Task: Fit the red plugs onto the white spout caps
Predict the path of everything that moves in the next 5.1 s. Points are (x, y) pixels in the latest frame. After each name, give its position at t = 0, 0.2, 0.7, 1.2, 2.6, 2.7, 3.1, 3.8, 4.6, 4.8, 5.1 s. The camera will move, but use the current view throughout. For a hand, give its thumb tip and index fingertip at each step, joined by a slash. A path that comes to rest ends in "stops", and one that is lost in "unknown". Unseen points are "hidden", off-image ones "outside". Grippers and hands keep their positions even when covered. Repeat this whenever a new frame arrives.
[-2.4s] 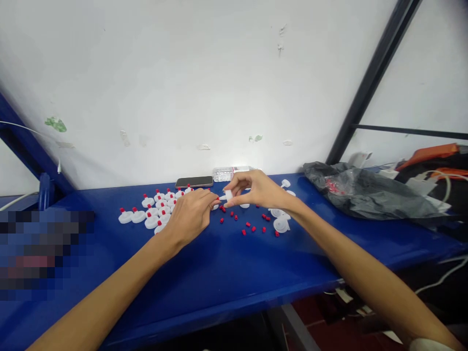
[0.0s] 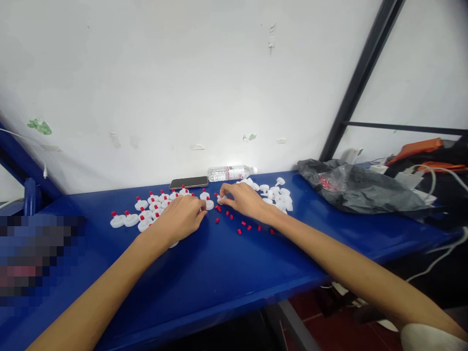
white spout cap: hidden hidden (239, 201) (238, 200) (225, 195) stops
white spout cap: hidden hidden hidden hidden hidden (263, 202) (262, 202) (220, 190) (220, 198) stops
small red plug: hidden hidden hidden hidden (213, 208) (212, 207) (215, 207) (214, 202) (214, 196) (211, 192) hidden
left hand: (203, 211)/(205, 214) (202, 214)/(204, 217) (206, 210)/(206, 214) (211, 209)/(210, 213) (211, 210)/(213, 214) (212, 209)/(215, 212) (213, 210)/(214, 214) (215, 203)/(217, 203) (210, 197)/(214, 193) (208, 196)/(214, 187) (210, 201)/(217, 177)
right hand: (220, 201)/(222, 198) (221, 198)/(222, 200) (236, 199)/(238, 195) (238, 197)/(239, 195) (239, 186)/(236, 185) (246, 187)/(244, 185) (261, 203)/(265, 199) (220, 194)/(214, 183) (219, 210)/(220, 197) (219, 213)/(222, 199) (217, 205)/(212, 185)

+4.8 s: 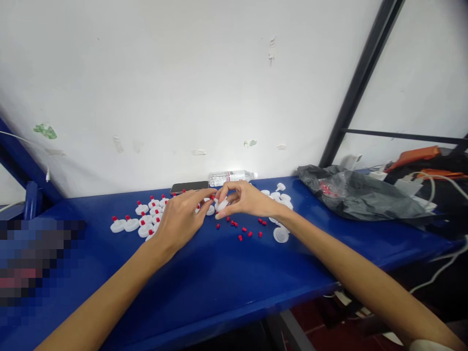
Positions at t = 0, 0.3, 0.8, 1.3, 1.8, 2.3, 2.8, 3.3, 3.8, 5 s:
white spout cap: (222, 205) (221, 202) (221, 203) (221, 211) (222, 220) (222, 221) (222, 207) (219, 204) (210, 209) (209, 209)
left hand: (210, 201)/(216, 192) (211, 207)/(219, 182) (220, 215)/(223, 184) (218, 220)/(227, 190) (215, 226)/(227, 190) (213, 225)/(229, 192) (222, 214)/(227, 187) (213, 202)/(219, 190) (211, 213)/(204, 221) (222, 225)/(219, 227)
right hand: (221, 219)/(223, 205) (218, 211)/(214, 190) (218, 211)/(209, 190) (218, 219)/(212, 204) (216, 227)/(218, 212) (216, 228)/(220, 216) (221, 211)/(213, 200) (223, 210)/(211, 196) (236, 195)/(226, 195) (255, 222)/(248, 219)

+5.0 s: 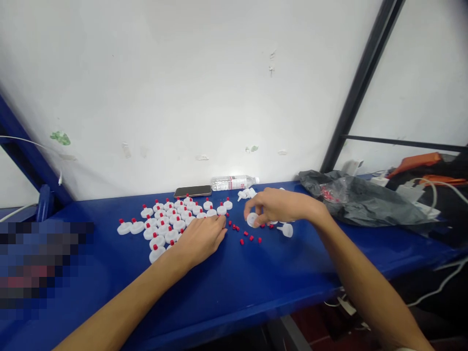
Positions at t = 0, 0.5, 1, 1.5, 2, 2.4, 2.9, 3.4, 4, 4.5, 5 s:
white spout cap: (252, 219) (227, 207) (221, 214) (223, 208) (221, 209) (219, 207) (221, 207) (223, 200) (221, 196) (222, 198) (220, 201)
left hand: (225, 228)/(221, 231) (221, 205)/(222, 209) (221, 200)/(217, 203) (218, 199)/(215, 204) (215, 196)/(213, 201) (216, 196)/(212, 195) (218, 199)/(214, 190) (215, 194)/(214, 191) (217, 197)/(219, 202) (214, 204)/(216, 206) (208, 205)/(208, 215)
right hand: (256, 226)/(249, 223) (228, 212)/(225, 210) (226, 221)/(216, 221) (226, 213)/(217, 214) (222, 213)/(216, 213) (218, 215)/(213, 198) (218, 214)/(210, 199) (223, 207)/(208, 189) (219, 202)/(215, 187) (220, 205)/(217, 191) (218, 213)/(215, 196)

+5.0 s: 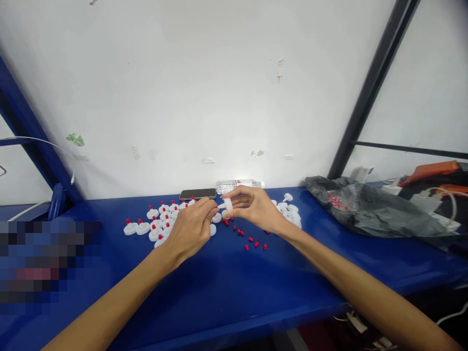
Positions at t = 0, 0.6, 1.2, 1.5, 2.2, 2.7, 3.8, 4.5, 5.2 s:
white spout cap: (227, 205) (227, 205) (226, 201) (226, 213) (218, 227) (217, 227) (217, 227) hidden hidden
white spout cap: hidden hidden hidden hidden (278, 224) (278, 224) (278, 223) (232, 225) (225, 215)
small red plug: hidden hidden (219, 200) (219, 209) (221, 220) hidden hidden hidden hidden
left hand: (214, 209)/(214, 219) (207, 211)/(216, 216) (215, 201)/(220, 201) (220, 209)/(223, 212) (220, 218)/(220, 223) (220, 218)/(220, 223) (219, 217)/(218, 215) (237, 231)/(236, 210) (228, 221)/(227, 212)
right hand: (225, 217)/(222, 199) (225, 219)/(223, 202) (222, 210)/(223, 201) (223, 217)/(223, 212) (243, 191)/(250, 203) (247, 196)/(250, 201) (279, 221)/(266, 215) (231, 223)/(225, 214) (265, 221)/(264, 219)

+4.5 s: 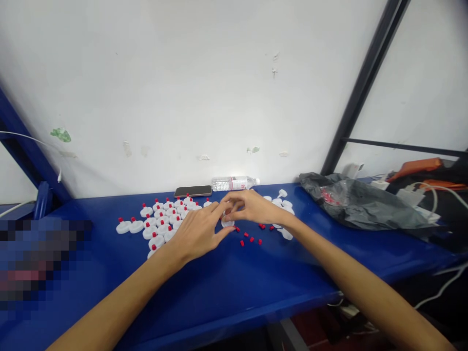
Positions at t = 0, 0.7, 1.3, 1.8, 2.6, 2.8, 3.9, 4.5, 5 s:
white spout cap: (227, 221) (220, 212) (220, 212) (219, 210) (218, 208) (219, 208) (217, 210) (216, 213) (239, 202)
small red plug: (256, 215) (256, 214) (254, 218) (230, 199) (219, 196) (219, 199) (218, 205) (218, 208) hidden
left hand: (232, 227)/(231, 207) (224, 217)/(222, 208) (223, 217)/(223, 208) (221, 215)/(222, 205) (225, 213)/(219, 192) (226, 214)/(224, 191) (218, 215)/(221, 203) (220, 218)/(222, 213) (215, 208)/(220, 198)
right hand: (227, 220)/(220, 211) (260, 217)/(259, 216) (256, 221)/(256, 217) (236, 203)/(231, 200) (221, 199)/(217, 197) (221, 199)/(216, 198) (215, 216)/(208, 206) (215, 220)/(209, 206) (234, 205)/(234, 201)

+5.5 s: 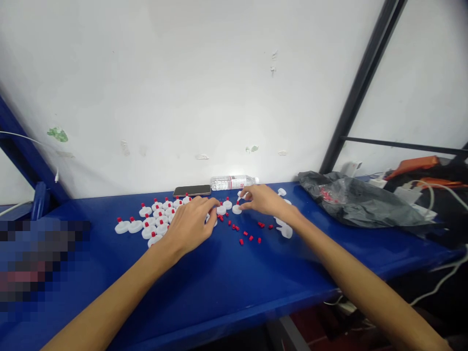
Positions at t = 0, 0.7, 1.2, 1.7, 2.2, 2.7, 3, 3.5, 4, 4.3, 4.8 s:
white spout cap: (287, 232) (287, 232) (285, 238) (254, 215) (237, 206) (234, 210) (235, 208) (232, 206) (228, 203) stops
small red plug: hidden hidden hidden (234, 225) (231, 217) (225, 212) (224, 211) (222, 209) (221, 207) hidden hidden
left hand: (215, 209)/(220, 209) (242, 243)/(244, 237) (242, 243)/(242, 246) (232, 227)/(241, 223) (229, 220)/(234, 219) (232, 219)/(231, 213) (226, 218)/(229, 214) (225, 213)/(225, 208) (219, 209)/(220, 209) (218, 210)/(219, 216) (214, 209)/(215, 219)
right hand: (241, 210)/(242, 199) (286, 229)/(284, 223) (281, 245)/(273, 228) (258, 219)/(245, 211) (236, 216)/(231, 204) (229, 225)/(226, 210) (228, 224)/(227, 210) (230, 220)/(223, 201) (227, 213)/(224, 197) (227, 213)/(220, 198) (224, 216)/(218, 199)

